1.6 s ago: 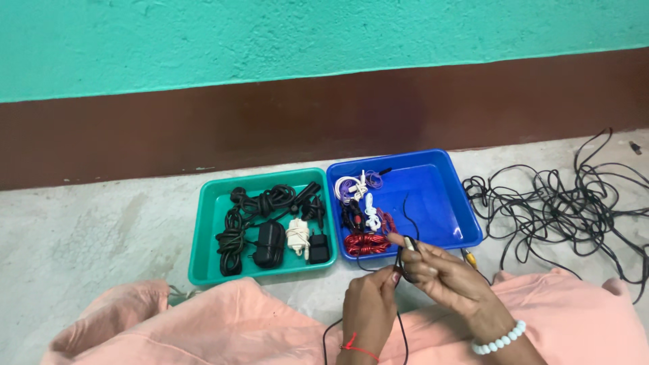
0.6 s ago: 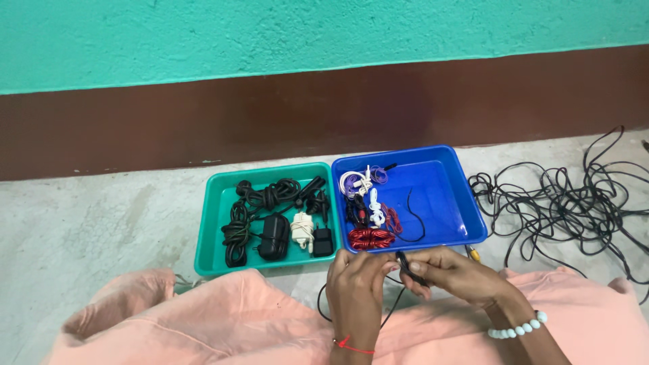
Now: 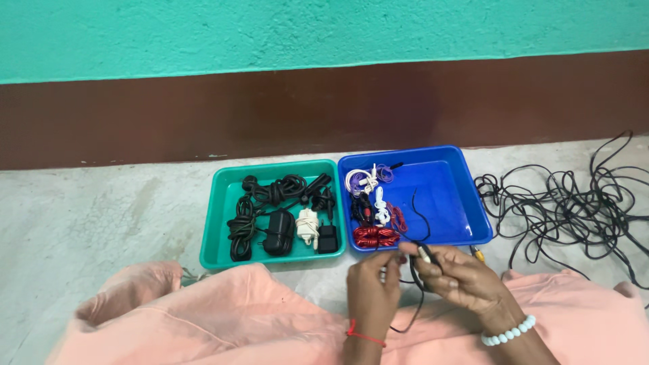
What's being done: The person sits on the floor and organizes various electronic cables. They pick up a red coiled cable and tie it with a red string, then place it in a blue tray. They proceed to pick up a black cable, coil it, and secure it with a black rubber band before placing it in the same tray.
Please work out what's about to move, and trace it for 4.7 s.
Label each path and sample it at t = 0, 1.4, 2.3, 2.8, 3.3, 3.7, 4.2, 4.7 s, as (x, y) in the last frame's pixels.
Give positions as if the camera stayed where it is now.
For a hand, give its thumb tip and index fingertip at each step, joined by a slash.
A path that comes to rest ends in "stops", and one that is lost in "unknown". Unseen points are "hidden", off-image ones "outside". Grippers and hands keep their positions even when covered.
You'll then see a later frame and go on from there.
black cable with white plug: (419, 264) (416, 278) (477, 207) (411, 240) (411, 247) (415, 253) (410, 274) (415, 279)
left hand: (396, 258)/(401, 255) (395, 261)/(394, 259) (450, 304)/(460, 304) (378, 277)/(386, 286) (356, 261)/(330, 264) (350, 285)/(333, 280) (394, 251)/(407, 249) (405, 264)/(414, 255)
right hand: (443, 257)/(404, 249) (421, 282)/(420, 301) (484, 206)/(472, 187) (412, 250)/(412, 263) (409, 258)/(415, 272) (422, 253)/(410, 256) (432, 265)/(401, 267) (435, 272)/(410, 275)

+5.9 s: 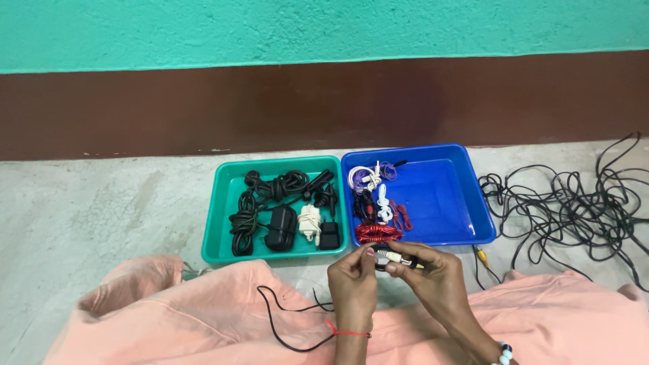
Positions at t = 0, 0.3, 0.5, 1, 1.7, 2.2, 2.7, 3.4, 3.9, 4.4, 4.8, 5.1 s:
black cable with white plug: (392, 259) (391, 259) (389, 261) (397, 276) (394, 252) (386, 268) (417, 288) (395, 249) (386, 251) (377, 256) (382, 256) (384, 252)
left hand: (371, 252)/(374, 245) (371, 253)/(377, 252) (371, 254)/(376, 252) (382, 259)/(378, 256) (388, 256)/(393, 272) (397, 284)/(391, 286) (409, 275)/(408, 271) (395, 252)/(394, 259) (385, 253)/(389, 266) (385, 251)/(388, 283) (377, 248)/(384, 270) (384, 252)/(384, 264)
right hand: (391, 268)/(391, 244) (392, 267)/(390, 247) (393, 269)/(391, 247) (413, 277)/(403, 264) (401, 255)/(401, 238) (398, 268)/(391, 251) (431, 285)/(420, 274) (407, 253)/(401, 239) (398, 258)/(395, 247) (402, 279)/(394, 265) (391, 275)/(387, 248) (398, 261)/(386, 253)

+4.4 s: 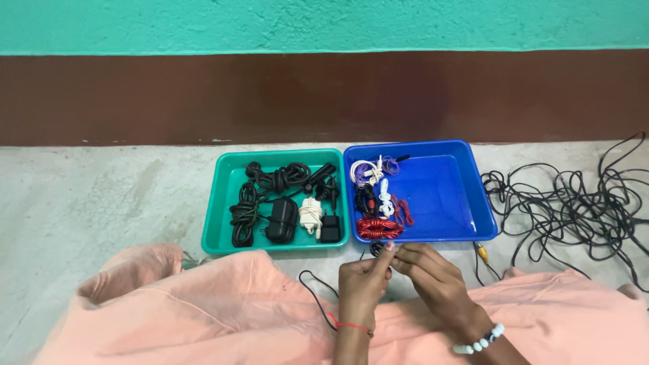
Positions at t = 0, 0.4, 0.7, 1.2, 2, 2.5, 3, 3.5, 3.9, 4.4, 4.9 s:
left hand: (390, 245)/(391, 278) (382, 242)/(388, 265) (388, 246)/(388, 258) (382, 247)/(388, 253) (382, 247)/(390, 272) (384, 245)/(390, 271) (392, 249)/(395, 253) (392, 249)/(395, 260) (382, 245)/(391, 265) (390, 249)/(398, 259) (385, 254)/(390, 263)
right hand: (406, 274)/(398, 259) (396, 270)/(392, 242) (402, 256)/(390, 248) (400, 253)/(398, 240) (399, 261)/(395, 248) (397, 262)/(397, 253) (404, 255)/(396, 244) (405, 255)/(403, 241) (397, 265)/(395, 249) (401, 257)/(399, 243) (402, 262)/(395, 249)

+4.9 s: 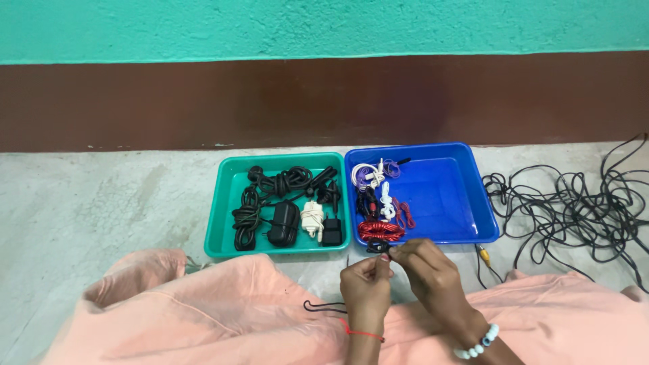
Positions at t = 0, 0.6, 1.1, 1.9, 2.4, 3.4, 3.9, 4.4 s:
right hand: (401, 261)/(394, 249) (401, 255)/(390, 241) (400, 258)/(399, 243) (404, 260)/(395, 241) (400, 260)/(400, 244) (392, 273)/(391, 250) (401, 262)/(398, 249) (397, 267)/(393, 253)

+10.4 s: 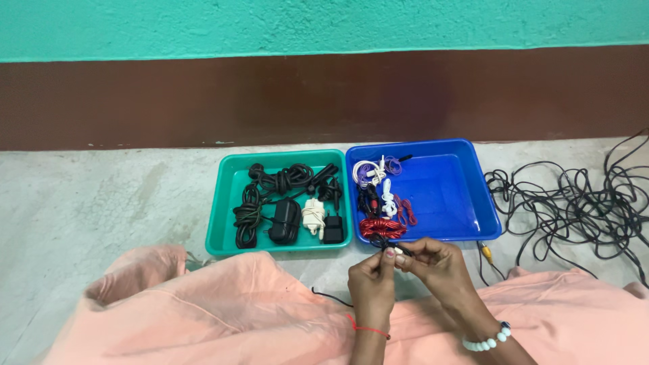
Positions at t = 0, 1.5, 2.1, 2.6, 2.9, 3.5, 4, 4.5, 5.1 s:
black cable with white plug: (388, 245) (387, 247) (384, 247) (376, 250) (386, 250) (399, 255) (412, 266) (398, 250) (390, 250)
left hand: (391, 249)/(398, 258) (392, 250)/(399, 260) (385, 255)/(391, 265) (385, 247)/(393, 269) (394, 253)/(401, 265) (414, 264)/(404, 260) (431, 280)/(406, 260) (410, 257)/(402, 256) (387, 250)/(399, 263)
right hand: (400, 259)/(398, 250) (404, 257)/(396, 249) (402, 261)/(399, 247) (403, 265)/(400, 254) (404, 259)/(394, 247) (422, 259)/(412, 258) (434, 264)/(420, 262) (418, 255)/(408, 248) (399, 259)/(401, 244)

